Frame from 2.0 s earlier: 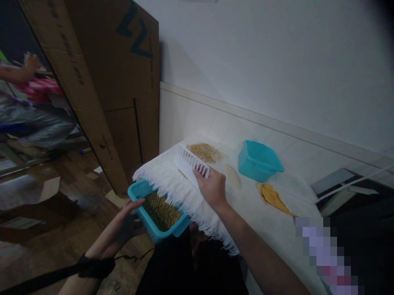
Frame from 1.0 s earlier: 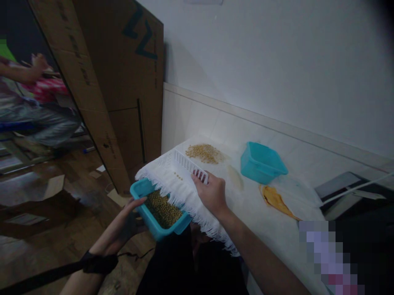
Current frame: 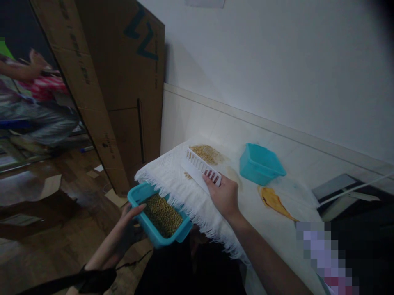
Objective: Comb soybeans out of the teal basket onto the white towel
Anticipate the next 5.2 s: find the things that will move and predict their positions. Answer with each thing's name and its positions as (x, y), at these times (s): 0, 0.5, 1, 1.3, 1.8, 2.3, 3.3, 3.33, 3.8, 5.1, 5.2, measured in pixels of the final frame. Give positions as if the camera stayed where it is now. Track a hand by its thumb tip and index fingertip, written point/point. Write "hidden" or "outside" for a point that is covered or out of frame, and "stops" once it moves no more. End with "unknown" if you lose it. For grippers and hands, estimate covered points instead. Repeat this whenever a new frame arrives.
white slotted plastic comb: (201, 168) (198, 168) (194, 171) (190, 176) (204, 168) (202, 167) (199, 170) (199, 170) (197, 169) (209, 168) (208, 168)
teal basket with soybeans: (160, 216) (164, 223) (164, 222) (163, 218) (162, 220) (166, 223) (165, 224) (165, 224) (166, 224) (164, 221) (164, 221)
left hand: (147, 203)/(143, 199) (152, 210)/(144, 207) (152, 210)/(143, 207) (151, 207)/(144, 204) (151, 209)/(143, 206) (156, 213)/(147, 208) (157, 214)/(146, 207) (157, 215)/(146, 207) (156, 212)/(147, 208) (153, 212)/(144, 206) (154, 214)/(143, 207)
right hand: (204, 175)/(203, 179) (201, 177)/(200, 181) (198, 178)/(196, 183) (195, 183)/(192, 182) (208, 174)/(207, 178) (205, 174)/(205, 179) (202, 178)/(203, 183) (202, 178)/(203, 183) (200, 178)/(200, 184) (212, 177)/(210, 178) (213, 174)/(212, 177)

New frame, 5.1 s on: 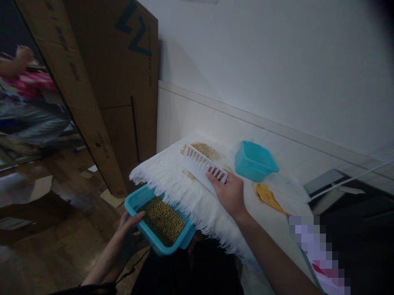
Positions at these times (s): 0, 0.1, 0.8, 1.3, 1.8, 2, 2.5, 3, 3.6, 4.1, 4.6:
white slotted plastic comb: (204, 166) (203, 165) (197, 165) (193, 168) (190, 171) (190, 172) (185, 178) (208, 167) (206, 168) (203, 170) (199, 173)
right hand: (207, 174)/(205, 176) (208, 172)/(207, 175) (201, 171)/(200, 174) (196, 173)/(197, 179) (194, 176)/(195, 181) (193, 177)/(194, 181) (190, 182)/(189, 182) (211, 174)/(211, 177) (209, 173)/(209, 174) (205, 175)/(205, 176) (202, 177)/(203, 179)

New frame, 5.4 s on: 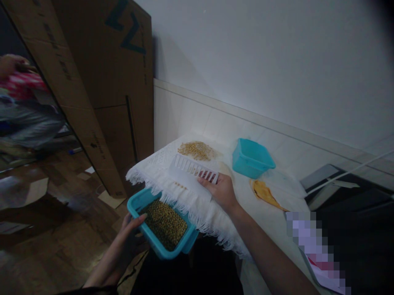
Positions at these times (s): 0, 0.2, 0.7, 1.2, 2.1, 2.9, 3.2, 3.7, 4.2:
white slotted plastic comb: (193, 174) (191, 175) (190, 179) (179, 200) (207, 168) (203, 172) (201, 173) (199, 175) (198, 177)
left hand: (152, 213)/(142, 208) (153, 213)/(142, 207) (152, 212)/(143, 208) (152, 213)/(143, 207) (155, 217)/(143, 208) (154, 221)/(143, 208) (155, 218)/(143, 209) (154, 214)/(144, 208) (154, 213)/(145, 207)
right hand: (196, 178)/(196, 179) (196, 179)/(195, 179) (194, 184)/(193, 185) (186, 204)/(180, 201) (211, 170)/(212, 172) (206, 174)/(209, 173) (205, 176)/(207, 174) (202, 178)/(205, 176) (201, 180)/(203, 178)

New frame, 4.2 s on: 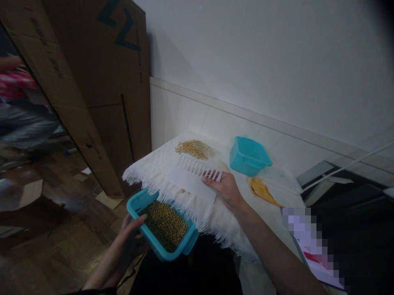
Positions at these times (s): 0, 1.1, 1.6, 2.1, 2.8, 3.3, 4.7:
white slotted plastic comb: (195, 175) (195, 176) (206, 164) (202, 164) (191, 165) (186, 167) (179, 168)
teal basket with soybeans: (163, 225) (166, 227) (160, 223) (157, 222) (154, 220) (153, 220) (145, 212)
left hand: (151, 213)/(142, 207) (154, 215)/(145, 210) (150, 218)/(139, 208) (147, 216)/(135, 209) (143, 212)/(133, 207) (142, 213)/(131, 207) (131, 201)/(127, 198)
right hand: (198, 179)/(200, 177) (200, 181)/(200, 184) (207, 164)/(208, 167) (203, 165)/(204, 168) (194, 167)/(195, 173) (189, 169)/(188, 173) (179, 171)/(180, 176)

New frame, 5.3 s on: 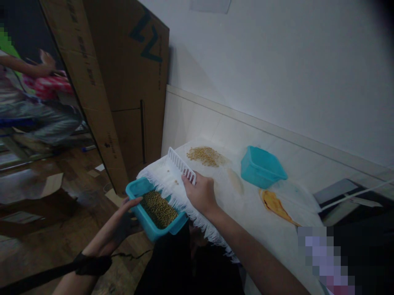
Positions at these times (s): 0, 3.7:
white slotted plastic comb: (181, 167) (241, 177)
teal basket with soybeans: (157, 210) (173, 157)
left hand: (146, 199)/(143, 195) (166, 142)/(171, 149)
right hand: (183, 177)/(180, 180) (240, 180)/(237, 189)

